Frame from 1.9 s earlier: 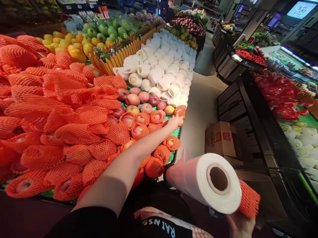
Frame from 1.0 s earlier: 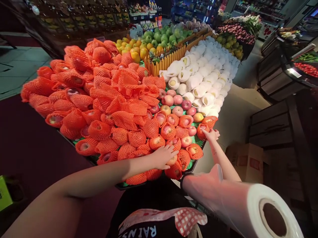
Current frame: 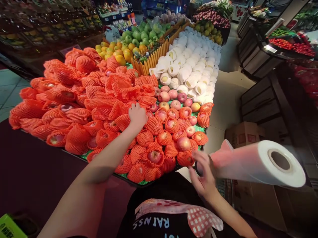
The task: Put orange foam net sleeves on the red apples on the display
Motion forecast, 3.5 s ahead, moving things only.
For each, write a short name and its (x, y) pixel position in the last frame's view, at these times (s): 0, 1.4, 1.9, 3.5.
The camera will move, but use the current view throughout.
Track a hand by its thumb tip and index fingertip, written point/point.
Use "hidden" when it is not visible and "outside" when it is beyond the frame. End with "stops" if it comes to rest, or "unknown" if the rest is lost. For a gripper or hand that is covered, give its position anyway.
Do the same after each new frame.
orange foam net sleeve: (139, 111) (166, 163) (170, 173) (171, 148)
left hand: (145, 114)/(143, 112) (158, 169)/(157, 164) (165, 164)/(163, 161) (160, 140)/(164, 139)

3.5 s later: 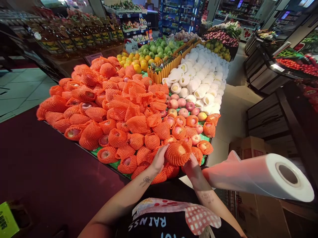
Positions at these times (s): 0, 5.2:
orange foam net sleeve: (178, 153) (177, 182)
left hand: (168, 144)/(172, 144) (175, 186)/(169, 175)
right hand: (186, 151)/(184, 148) (215, 199)/(213, 185)

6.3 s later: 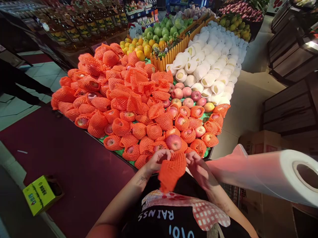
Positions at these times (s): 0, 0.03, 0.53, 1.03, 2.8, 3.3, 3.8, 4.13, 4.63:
large red apple: (173, 142) (173, 142) (173, 142) (173, 142) (165, 151) (131, 162) (131, 172) (124, 177) (122, 182)
orange foam net sleeve: (172, 171) (176, 172) (177, 172) (174, 148) (165, 151) (130, 161) (130, 172) (123, 177) (121, 182)
right hand: (197, 169)/(191, 164) (193, 166)/(187, 162) (188, 154)/(184, 153) (183, 141)/(181, 143) (183, 151)/(182, 148) (141, 171)/(137, 165) (122, 185)/(138, 165) (109, 190)/(141, 166) (105, 195)/(147, 168)

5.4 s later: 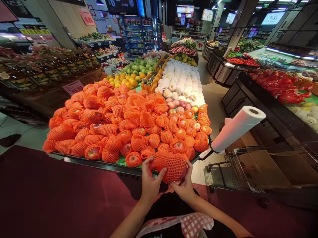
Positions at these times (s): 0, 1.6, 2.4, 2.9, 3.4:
large red apple: (173, 168) (171, 161) (195, 165) (248, 167) (219, 112)
orange foam net sleeve: (171, 167) (172, 159) (194, 164) (248, 167) (219, 112)
left hand: (163, 167)/(154, 159) (167, 161)/(160, 149) (186, 166)/(184, 152) (201, 131)/(199, 122) (196, 132)/(197, 124)
right hand: (168, 180)/(183, 160) (178, 169)/(172, 162) (190, 176)/(193, 156) (268, 162)/(245, 153) (214, 111)/(212, 107)

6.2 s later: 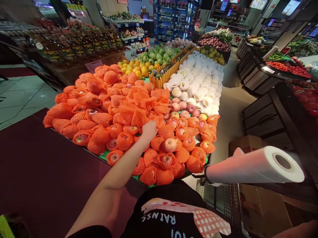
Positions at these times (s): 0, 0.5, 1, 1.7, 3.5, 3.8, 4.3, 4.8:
red-yellow apple: (170, 145) (170, 145) (170, 145) (170, 145) (168, 178) (164, 183) (158, 193) (153, 199)
orange foam net sleeve: (158, 123) (168, 158) (149, 207) (156, 224) (166, 177) (163, 185) (155, 195) (152, 201)
left hand: (157, 129)/(155, 126) (169, 171)/(162, 172) (134, 209)/(130, 201) (150, 202)/(148, 206) (161, 162)/(158, 169) (157, 170)/(157, 174) (152, 199)/(155, 178) (150, 209)/(154, 181)

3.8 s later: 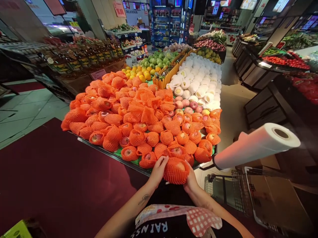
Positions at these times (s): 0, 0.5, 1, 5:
red-yellow apple: (177, 171) (172, 179) (169, 182) hidden
orange foam net sleeve: (176, 171) (171, 179) (169, 182) hidden
left hand: (170, 156)/(170, 162) (169, 180)/(169, 166) (168, 188)/(168, 167) (176, 106)/(175, 98)
right hand: (185, 161)/(181, 160) (183, 169)/(180, 168) (172, 189)/(175, 173) unknown

